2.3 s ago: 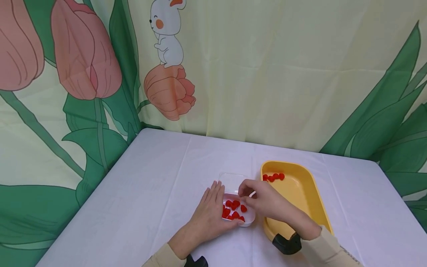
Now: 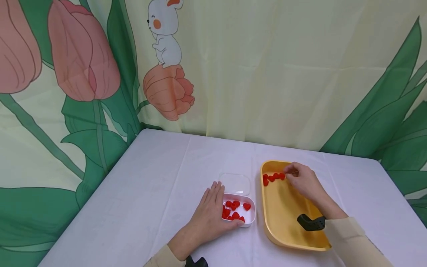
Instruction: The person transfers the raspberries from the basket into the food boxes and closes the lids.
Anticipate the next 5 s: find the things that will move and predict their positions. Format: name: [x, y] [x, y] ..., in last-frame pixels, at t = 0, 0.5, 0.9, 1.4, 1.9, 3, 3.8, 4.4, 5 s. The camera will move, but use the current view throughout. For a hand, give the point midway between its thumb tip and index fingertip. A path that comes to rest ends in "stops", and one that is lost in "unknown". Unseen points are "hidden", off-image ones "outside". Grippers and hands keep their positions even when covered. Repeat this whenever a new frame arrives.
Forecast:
red raspberry: [282, 176] [282, 176] [282, 179] [283, 182] [282, 185] [282, 184] [277, 181] [270, 181] [256, 186]
right hand: [288, 175] [286, 176] [286, 178] [286, 180] [284, 181] [284, 180] [279, 178] [272, 177] [258, 184]

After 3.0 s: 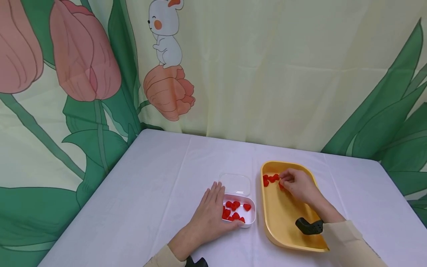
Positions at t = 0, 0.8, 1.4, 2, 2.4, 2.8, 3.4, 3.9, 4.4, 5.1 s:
red raspberry: [282, 185] [277, 183] [270, 182] [256, 188] [248, 194] [244, 200] [241, 206] [246, 214] stops
right hand: [284, 182] [279, 179] [272, 179] [258, 185] [250, 191] [243, 197] [238, 204] [245, 195] [259, 180] [274, 172]

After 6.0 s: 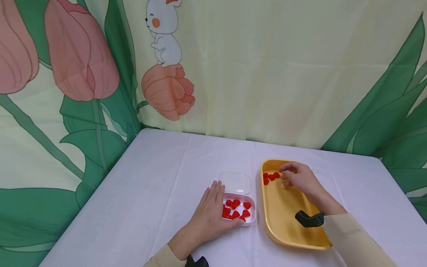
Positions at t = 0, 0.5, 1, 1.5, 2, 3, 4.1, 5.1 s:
red raspberry: [276, 175] [276, 175] [275, 178] [273, 182] [274, 182] [278, 180] [271, 181] [251, 193]
right hand: [284, 171] [281, 174] [280, 175] [277, 180] [276, 181] [280, 177] [273, 177] [252, 190]

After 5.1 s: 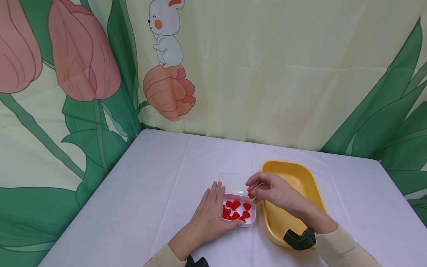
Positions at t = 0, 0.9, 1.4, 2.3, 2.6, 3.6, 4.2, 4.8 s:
red raspberry: [251, 194] [243, 201] [240, 210] stops
right hand: [252, 190] [243, 201] [244, 200] [261, 182] [266, 179] [276, 179] [273, 180] [271, 180]

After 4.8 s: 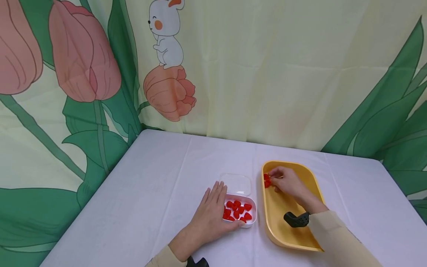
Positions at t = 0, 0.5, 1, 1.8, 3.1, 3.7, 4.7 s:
red raspberry: [269, 182] [268, 183] [268, 183] [271, 183] [272, 176] [255, 186] [237, 207]
right hand: [272, 179] [271, 180] [271, 180] [274, 179] [274, 172] [257, 182] [245, 200]

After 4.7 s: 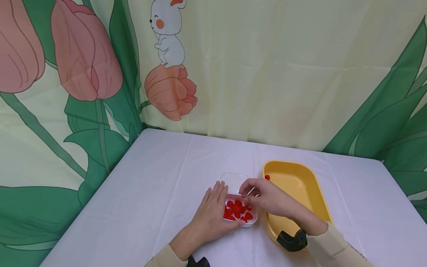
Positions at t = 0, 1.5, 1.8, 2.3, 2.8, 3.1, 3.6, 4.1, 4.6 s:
right hand: [246, 199] [266, 177] [271, 174] [275, 175] [272, 182] stops

